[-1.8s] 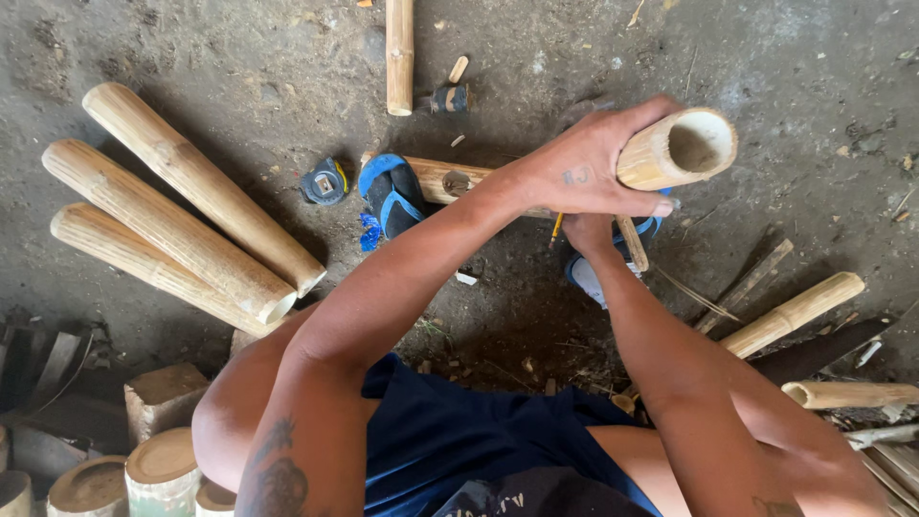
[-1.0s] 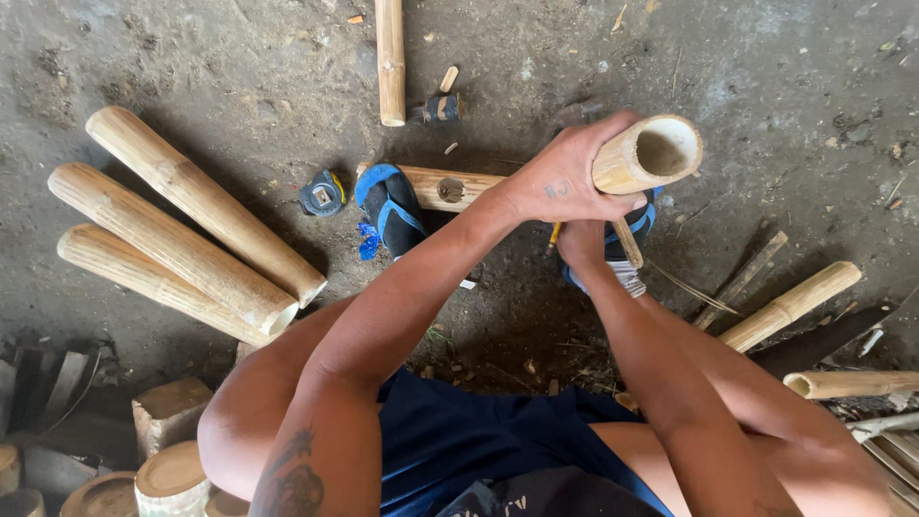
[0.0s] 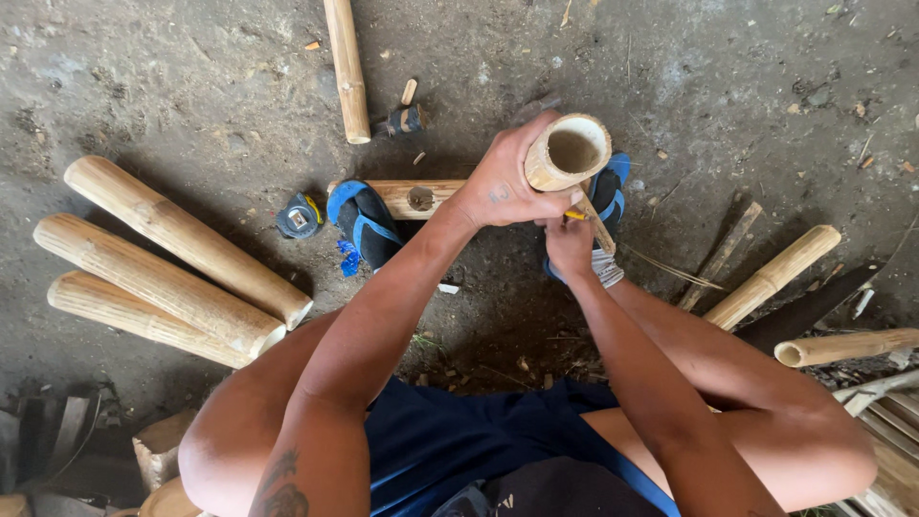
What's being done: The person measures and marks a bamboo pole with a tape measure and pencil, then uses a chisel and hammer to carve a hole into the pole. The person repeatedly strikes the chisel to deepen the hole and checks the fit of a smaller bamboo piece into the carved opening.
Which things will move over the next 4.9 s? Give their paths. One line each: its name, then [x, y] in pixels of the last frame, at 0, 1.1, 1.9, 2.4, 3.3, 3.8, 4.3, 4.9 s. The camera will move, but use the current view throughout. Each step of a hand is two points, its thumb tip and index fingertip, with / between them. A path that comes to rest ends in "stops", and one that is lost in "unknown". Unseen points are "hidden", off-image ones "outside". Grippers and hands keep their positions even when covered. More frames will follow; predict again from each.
hollow bamboo tube: [560, 158] [563, 117] [534, 71] [478, 71] [499, 74] stops
yellow pencil: [573, 215] [492, 126] [551, 143] [511, 235] [482, 300] stops
wooden-handled claw hammer: [595, 223] [595, 223] [595, 223] [595, 223] [568, 206] [601, 257] [599, 257] [498, 184]
chisel with rubber-wrapped handle: [404, 121] [404, 121] [404, 121] [404, 121] [405, 116] [460, 173] [474, 178] [462, 193]
left hand: [573, 196]/[575, 139] [580, 171]/[579, 102] [558, 103]/[554, 59] [494, 131]/[471, 132] [406, 132]/[405, 95] [473, 169]/[452, 158] [495, 183]/[479, 161] [489, 196]/[469, 175]
right hand: [549, 207]/[543, 210] [512, 147]/[513, 139] [526, 158]/[523, 150] [503, 241]/[509, 246] [558, 181]/[561, 176] [588, 230]/[589, 233] [585, 236]/[589, 236] [498, 178]/[490, 171]

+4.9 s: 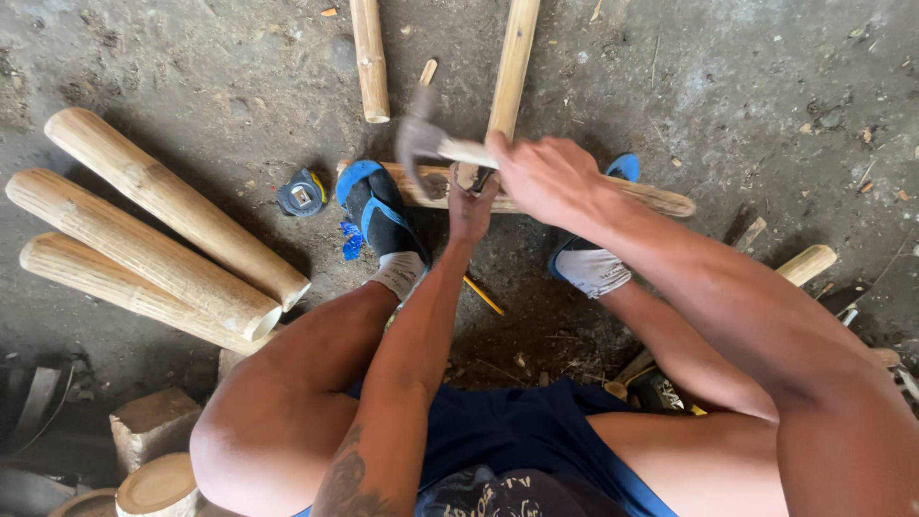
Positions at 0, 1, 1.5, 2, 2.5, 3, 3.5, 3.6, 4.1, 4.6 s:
wooden-handled claw hammer: [524, 165] [550, 164] [601, 257] [617, 261] [633, 265] [675, 247] [677, 238] [655, 231] [655, 244] [610, 249]
chisel with rubber-wrapped handle: [472, 177] [480, 171] [521, 128] [559, 128] [583, 142] [581, 145] [586, 142] [587, 148] [612, 171] [610, 172]
left hand: [497, 183]/[477, 160] [500, 171]/[487, 162] [530, 132]/[511, 120] [564, 141]/[544, 104] [575, 166]/[586, 134] [566, 171]/[582, 143] [578, 173]/[594, 148] [579, 178]/[595, 154] [583, 204]/[607, 179] [592, 206]/[618, 166]
right hand: [517, 162]/[509, 154] [551, 185]/[558, 164] [589, 251]/[594, 248] [604, 260]/[606, 256] [617, 263]/[619, 259] [656, 245]/[663, 239] [655, 243]/[662, 234] [635, 242]/[643, 228] [649, 234]/[659, 226] [603, 250]/[612, 244]

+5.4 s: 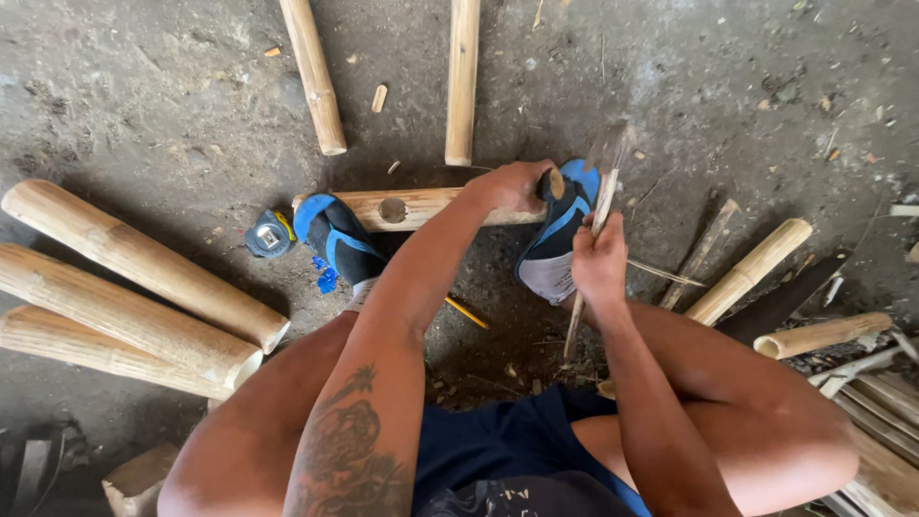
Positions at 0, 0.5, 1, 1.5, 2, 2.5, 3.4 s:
wooden-handled claw hammer: [597, 237] [565, 251] [564, 251] [560, 239] [497, 189] [496, 177] [565, 252]
chisel with rubber-wrapped handle: [547, 185] [430, 148] [430, 166] [459, 164] [429, 196] [438, 188] [491, 154]
left hand: [541, 210]/[551, 178] [448, 146]/[423, 122] [444, 167]/[424, 145] [472, 183]/[464, 147] [457, 197]/[446, 175] [462, 196]/[449, 173] [508, 162]/[479, 139]
right hand: [585, 229]/[589, 223] [554, 247]/[556, 242] [548, 249]/[554, 243] [544, 231]/[551, 224] [479, 196]/[476, 175] [483, 186]/[483, 163] [556, 253]/[557, 246]

